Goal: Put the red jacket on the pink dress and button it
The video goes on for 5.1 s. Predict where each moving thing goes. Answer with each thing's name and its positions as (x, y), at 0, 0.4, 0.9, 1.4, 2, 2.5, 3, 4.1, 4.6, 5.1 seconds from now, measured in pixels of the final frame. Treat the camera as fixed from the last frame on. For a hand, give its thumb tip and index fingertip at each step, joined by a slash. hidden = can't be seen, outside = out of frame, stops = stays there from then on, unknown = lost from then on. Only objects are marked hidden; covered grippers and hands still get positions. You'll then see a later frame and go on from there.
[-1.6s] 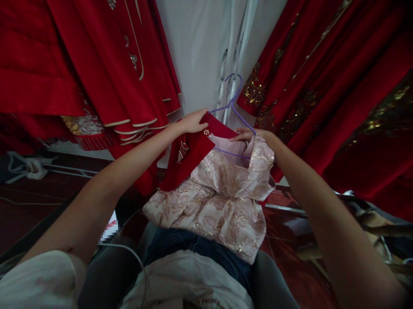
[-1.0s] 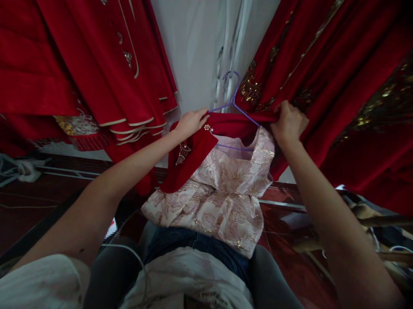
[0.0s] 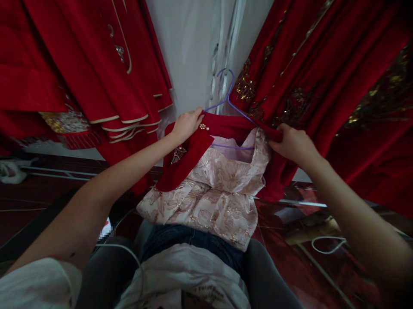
red jacket: (216, 129) (225, 135) (223, 132) (222, 149) (220, 153) (220, 153) (221, 155) (219, 153) (217, 145) (218, 147)
pink brocade dress: (210, 191) (207, 205) (202, 208) stops
left hand: (203, 117)/(202, 114) (209, 120)/(204, 116) (199, 138)/(200, 123) (211, 145)/(211, 139) (216, 149)/(213, 145) (216, 152)/(218, 148) (221, 150)/(218, 150) (221, 147)/(221, 148) (216, 159)/(218, 155) (202, 156)/(202, 153)
right hand: (270, 141)/(277, 134) (222, 139)/(224, 138) (237, 143)/(239, 135) (223, 146)/(226, 142) (224, 148)/(224, 143) (226, 146)/(220, 141) (225, 147)/(222, 140) (224, 147)/(224, 137) (231, 161)/(237, 156) (214, 162)/(220, 153)

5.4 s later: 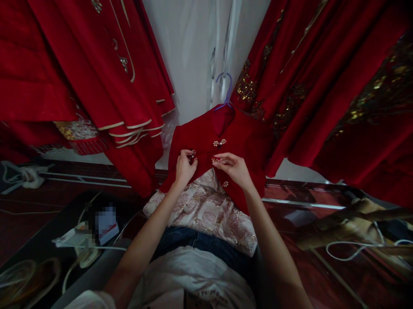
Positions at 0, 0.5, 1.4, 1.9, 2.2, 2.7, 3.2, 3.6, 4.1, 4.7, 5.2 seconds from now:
left hand: (195, 159)/(192, 154) (194, 153)/(194, 153) (195, 154)/(196, 152) (183, 170)/(186, 163) (188, 168)/(187, 166) (194, 173)/(192, 172) (197, 175)/(195, 171) (196, 174)/(196, 171) (138, 187)/(129, 189) (186, 167)/(187, 166) (198, 176)/(198, 173)
right hand: (215, 163)/(216, 157) (201, 157)/(203, 150) (201, 152)/(199, 147) (220, 174)/(219, 174) (214, 180)/(216, 172) (211, 175)/(215, 168) (200, 171)/(201, 168) (200, 169)/(199, 169) (225, 174)/(218, 167) (228, 174)/(221, 167) (235, 172)/(227, 165)

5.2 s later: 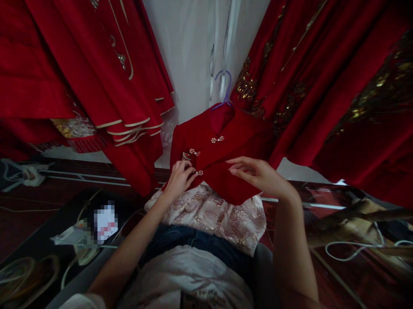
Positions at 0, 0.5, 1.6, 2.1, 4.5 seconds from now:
red jacket: (219, 153) (221, 152) (221, 156) (221, 157) (225, 131)
left hand: (197, 175)/(197, 172) (199, 171)/(198, 169) (209, 145)/(210, 143) (221, 141)/(220, 140) unknown
right hand: (233, 172)/(226, 164) (240, 169)/(233, 161) (248, 172)/(239, 162) (246, 175)/(237, 165) (271, 120)/(275, 129)

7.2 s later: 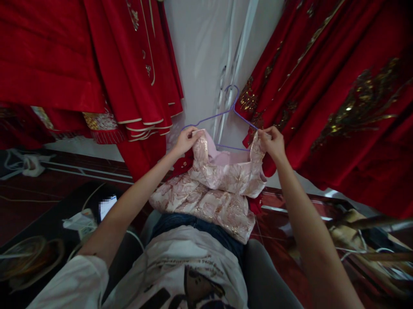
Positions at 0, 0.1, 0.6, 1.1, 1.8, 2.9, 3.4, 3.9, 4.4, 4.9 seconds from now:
red jacket: (184, 163) (184, 163) (184, 163) (184, 163) (182, 158) (201, 152) (198, 146) (211, 139) (220, 134) (221, 141)
pink brocade dress: (214, 189) (213, 188) (212, 187) (213, 186) (214, 185) (222, 190) (217, 190) (215, 192) (214, 193) (211, 200)
left hand: (203, 134)/(200, 136) (189, 132)/(187, 133) (178, 136)/(178, 138) (191, 119)/(194, 124) (187, 148)/(186, 149) (208, 123)/(207, 128) (207, 126)/(205, 131) (208, 131)/(206, 132) (209, 133)/(207, 135) (218, 137)/(216, 138)
right hand: (259, 131)/(262, 135) (260, 130)/(263, 134) (262, 130)/(264, 131) (258, 132)/(261, 135) (257, 131)/(261, 135) (243, 126)/(244, 126) (234, 128)/(237, 126) (280, 133)/(279, 126) (281, 145)/(277, 141) (238, 138)/(242, 140)

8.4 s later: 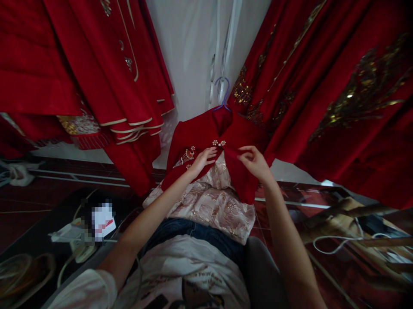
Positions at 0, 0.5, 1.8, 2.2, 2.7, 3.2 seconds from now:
left hand: (211, 149)/(217, 149) (194, 153)/(190, 150) (194, 156)/(194, 153) (195, 176)/(193, 168) (197, 171)/(197, 166) (199, 172)/(196, 169)
right hand: (237, 156)/(239, 150) (223, 168)/(222, 156) (205, 155)/(201, 152) (214, 176)/(215, 170) (215, 172)/(216, 169) (203, 170)/(206, 166)

